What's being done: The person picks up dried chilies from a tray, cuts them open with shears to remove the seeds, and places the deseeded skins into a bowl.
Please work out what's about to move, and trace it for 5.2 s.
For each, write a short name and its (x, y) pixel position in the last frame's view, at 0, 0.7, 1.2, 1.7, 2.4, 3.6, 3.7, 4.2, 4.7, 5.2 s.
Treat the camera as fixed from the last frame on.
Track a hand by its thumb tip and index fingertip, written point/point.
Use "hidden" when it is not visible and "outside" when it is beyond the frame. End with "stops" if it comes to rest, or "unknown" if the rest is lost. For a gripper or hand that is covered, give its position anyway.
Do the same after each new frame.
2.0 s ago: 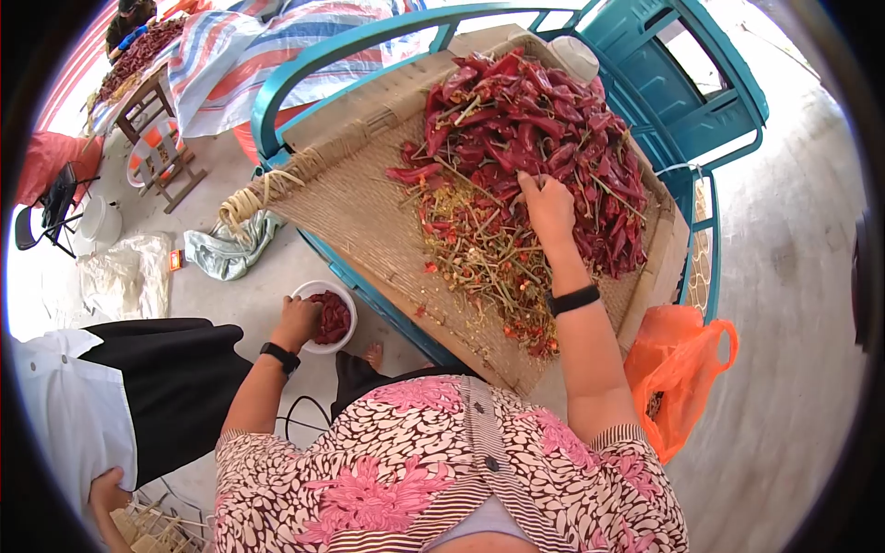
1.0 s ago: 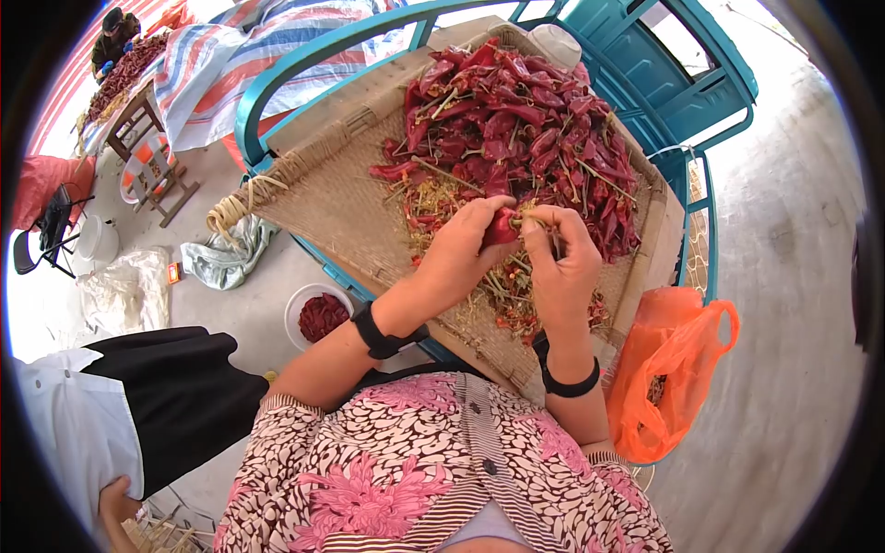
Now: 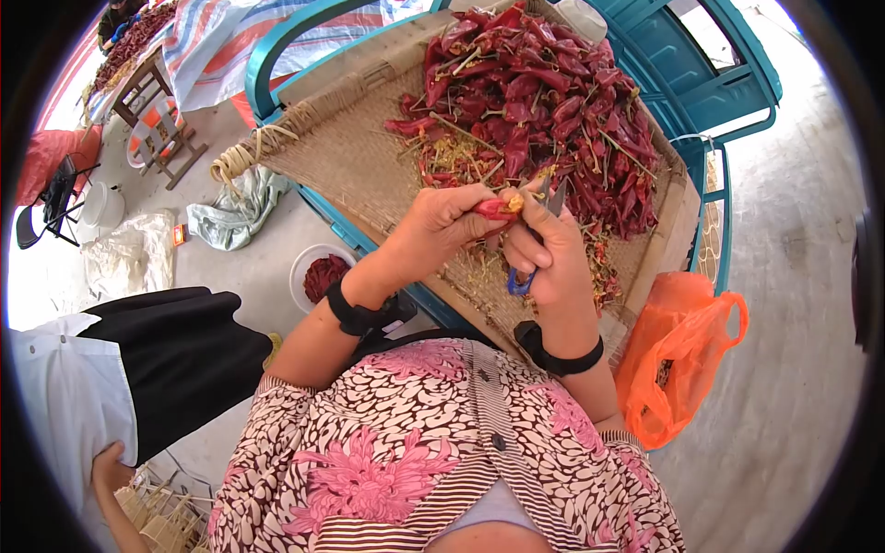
blue-handled shears: (536, 232) (577, 234) (536, 140) (546, 161) (562, 204) (534, 227) (529, 228) (519, 230) (496, 237) (521, 238)
plump bright red dried chili: (495, 209) (442, 231) (323, 272) hidden hidden hidden hidden hidden hidden hidden
red dried chili: hidden hidden hidden (519, 109) (507, 194) (496, 218) (495, 221) (479, 215) (475, 204) (486, 231)
left hand: (502, 219)/(503, 220) (461, 254)/(467, 236) (326, 285)/(329, 272) (336, 284)/(341, 272) (511, 220)/(517, 162) (489, 233)/(488, 220) (486, 237)/(486, 223) (478, 222)/(478, 221) (480, 201)/(483, 211) (478, 224)/(485, 239)
right hand: (534, 193)/(532, 193) (552, 230)/(559, 224) (528, 142)/(530, 130) (523, 128)/(514, 114) (530, 180)/(531, 171) (516, 197)/(510, 201) (518, 197)/(507, 204) (502, 198)/(496, 198) (489, 215)/(491, 207) (513, 204)/(504, 211)

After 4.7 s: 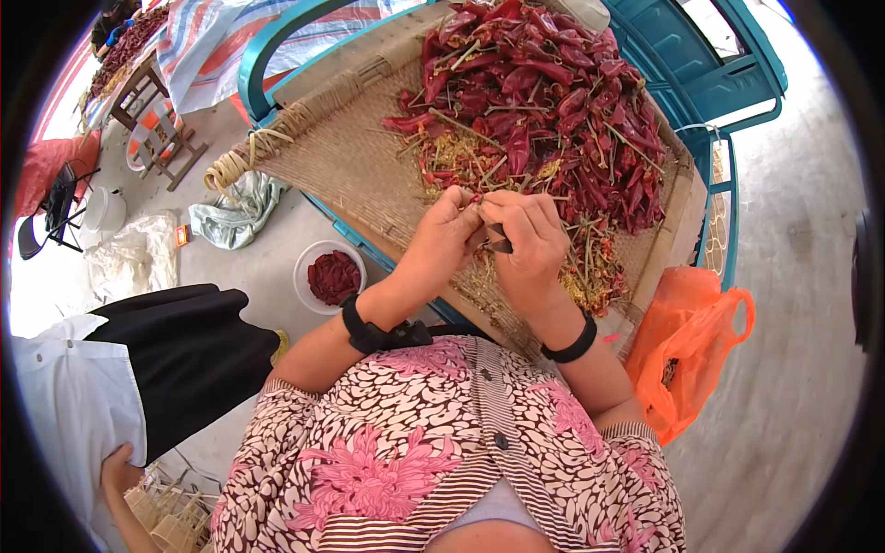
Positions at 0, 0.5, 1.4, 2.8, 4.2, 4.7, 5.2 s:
blue-handled shears: (498, 239) (523, 241) (571, 207) (553, 192) (526, 210) (524, 208) (523, 242)
red dried chili: (476, 205) (487, 235) (329, 276) hidden hidden hidden hidden
dark red dried chili: (517, 148) (517, 148) (517, 148) (489, 181) (466, 187) (479, 194) (487, 204)
left hand: (482, 202)/(485, 211) (479, 228)/(486, 243) (330, 296)/(337, 281) (497, 204)/(498, 156) (473, 200)/(478, 187) (480, 202)/(482, 190) (482, 215)/(492, 198)
right hand: (491, 217)/(492, 208) (515, 206)/(506, 213) (553, 202)/(559, 199) (519, 176)/(515, 159) (515, 219)/(524, 185) (518, 217)/(529, 184) (533, 220)/(505, 235)

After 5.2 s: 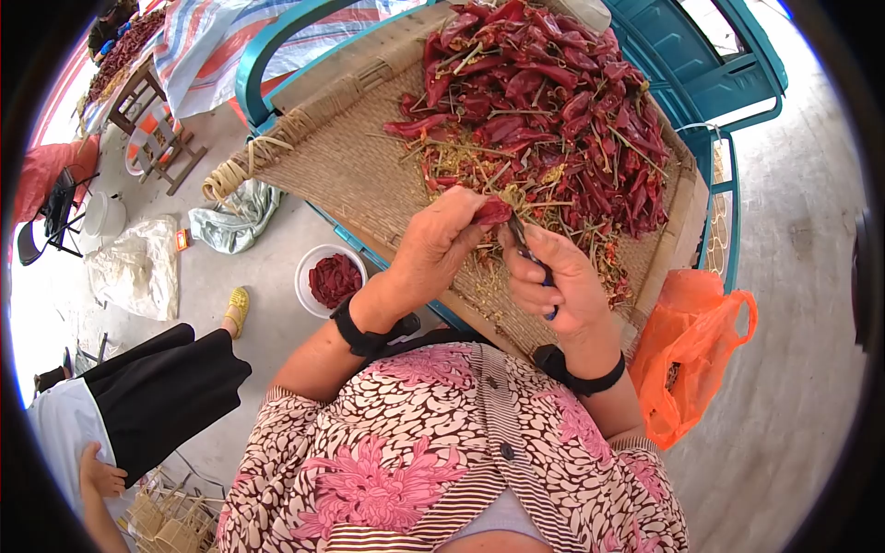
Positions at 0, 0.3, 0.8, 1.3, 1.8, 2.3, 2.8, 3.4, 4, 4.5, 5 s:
blue-handled shears: (530, 253) (541, 238) (538, 243) (528, 247) (532, 250) (544, 286) (550, 281) (547, 242) (529, 228) (582, 224) (542, 199)
dark red dried chili: (491, 212) (491, 210) (495, 214) (502, 222) (496, 228) (486, 258) (367, 305) (325, 274) hidden hidden hidden
left hand: (487, 225)/(498, 208) (493, 223)/(499, 208) (496, 224)/(501, 214) (505, 233)/(511, 219) (499, 241)/(503, 228) (483, 257)/(495, 261) (370, 314)/(382, 308) (328, 283)/(328, 273) (401, 331)/(409, 321) (433, 185)/(440, 174) (450, 181)/(449, 170)
right hand: (540, 231)/(512, 246) (529, 242)/(531, 225) (524, 250)/(531, 228) (528, 244)/(518, 248) (520, 253)/(528, 243) (560, 258)/(540, 281) (554, 245)/(542, 248) (530, 241)/(538, 221) (526, 233)/(529, 217) (575, 228)/(581, 217) (535, 206)/(538, 197)

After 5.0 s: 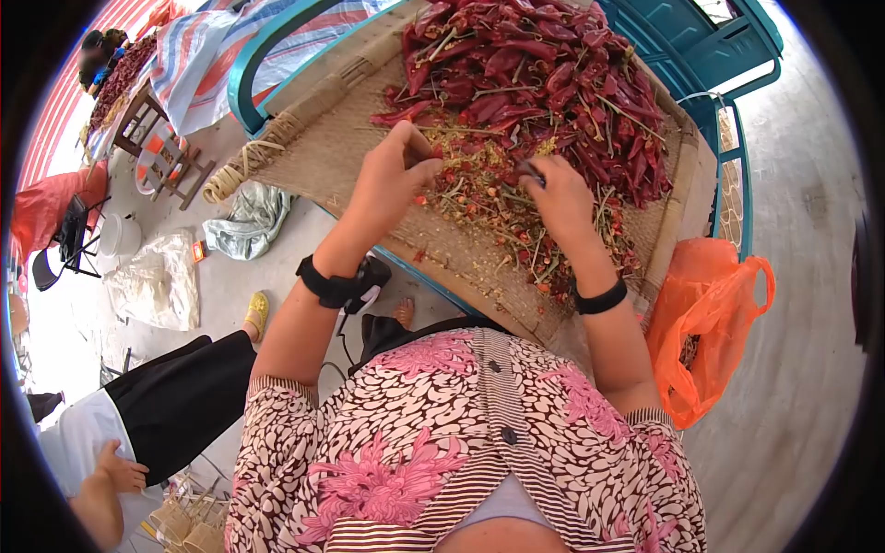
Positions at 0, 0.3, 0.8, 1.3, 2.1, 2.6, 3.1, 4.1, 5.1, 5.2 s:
blue-handled shears: (534, 173) (541, 173) (552, 196) (523, 153) (452, 240) (480, 215) (492, 210) (494, 219) (522, 224) (531, 226)
small red chili scrap: (419, 152) (446, 168) (510, 182) (364, 282) hidden hidden hidden hidden hidden hidden
slender red dried chili: hidden hidden hidden (509, 148) (380, 252) (421, 215) (448, 203) (454, 209) (464, 215) (444, 228)
left hand: (434, 163)/(433, 152) (446, 165)/(456, 153) (500, 179)/(511, 174) (367, 270)/(375, 268) (386, 257)/(395, 231) (429, 222)/(427, 194) (438, 196)/(439, 198) (455, 215)/(457, 217) (454, 214)/(456, 218) (434, 233)/(438, 234)
right hand: (527, 181)/(529, 171) (530, 177)/(534, 167) (525, 183)/(522, 180) (523, 164)/(520, 144) (420, 248)/(421, 230) (458, 205)/(453, 204) (477, 211)/(482, 196) (475, 221)/(486, 222) (510, 216)/(503, 226) (521, 218)/(525, 219)

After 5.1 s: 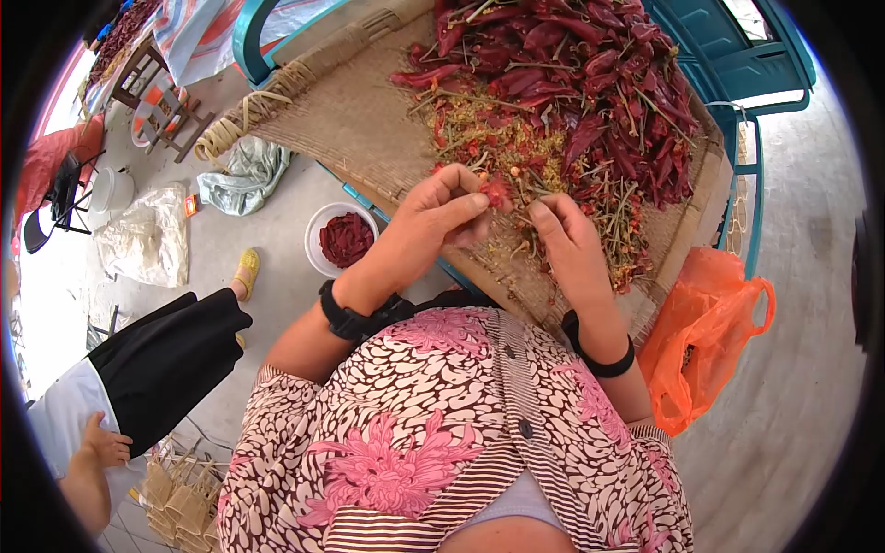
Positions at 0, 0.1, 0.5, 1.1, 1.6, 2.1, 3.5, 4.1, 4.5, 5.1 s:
blue-handled shears: (550, 213) (558, 215) (565, 172) (593, 188) (558, 228) (583, 214) (603, 161) (626, 189) (562, 223) (576, 225)
slender red dried chili: (494, 196) (471, 208) (331, 253) hidden hidden hidden hidden hidden hidden hidden
small red chili piece: hidden hidden hidden (561, 166) (536, 184) (519, 189) (331, 238) hidden hidden hidden
broad dark red dried chili: (584, 135) (584, 135) (584, 135) (584, 135) (584, 135) (584, 135) (585, 137) (608, 152) (524, 156) (539, 189)
left hand: (483, 193)/(484, 198) (460, 213)/(463, 214) (326, 262)/(338, 261) (354, 263)/(361, 258) (505, 205)/(517, 169) (515, 196)/(523, 185) (333, 248)/(334, 245) (380, 281)/(394, 275) (541, 176)/(537, 129) (541, 210)/(539, 195)
right hand: (541, 203)/(529, 211) (551, 206)/(551, 207) (553, 178)/(562, 160) (574, 165)/(573, 161) (554, 185)/(541, 191) (532, 206)/(543, 189) (588, 157)/(604, 160) (602, 182)/(613, 165) (534, 209)/(543, 190) (543, 195)/(562, 190)

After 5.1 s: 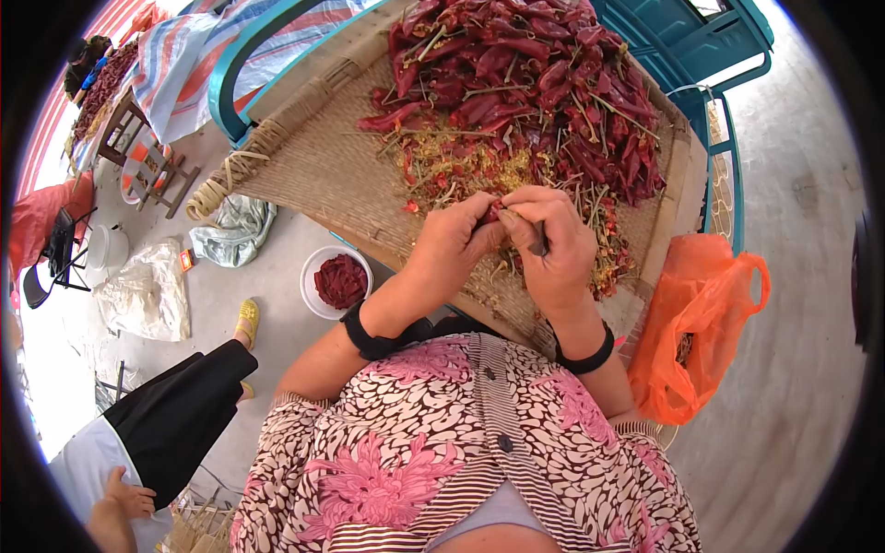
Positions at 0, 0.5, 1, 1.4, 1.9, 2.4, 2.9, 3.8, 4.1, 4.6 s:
blue-handled shears: (538, 239) (552, 225) (566, 207) (574, 170) (470, 115) (527, 164) (529, 149) (540, 149) (534, 178) (525, 198)
broad dark red dried chili: (492, 213) (513, 244) (487, 237) (340, 287) (334, 278) hidden hidden hidden hidden hidden
flat red dried chili skin: hidden hidden hidden hidden (464, 119) (477, 163) (403, 248) (314, 288) hidden hidden
wrinkled red dried chili: hidden hidden hidden hidden hidden hidden hidden (511, 137) (503, 157) (457, 185)
left hand: (506, 230)/(503, 216) (517, 270)/(517, 255) (499, 268)/(504, 248) (353, 306)/(355, 287) (341, 280)/(342, 268) (365, 295)/(380, 285) (405, 257)/(412, 243) (319, 284)/(308, 269) (333, 293)/(343, 291) (465, 185)/(474, 168)
right hand: (503, 217)/(520, 209) (540, 194)/(523, 214) (561, 205)/(570, 200) (561, 169)/(567, 161) (478, 125)/(472, 103) (510, 141)/(502, 141) (506, 154)/(511, 132) (516, 150)/(525, 141) (502, 176)/(503, 170) (482, 195)/(488, 172)

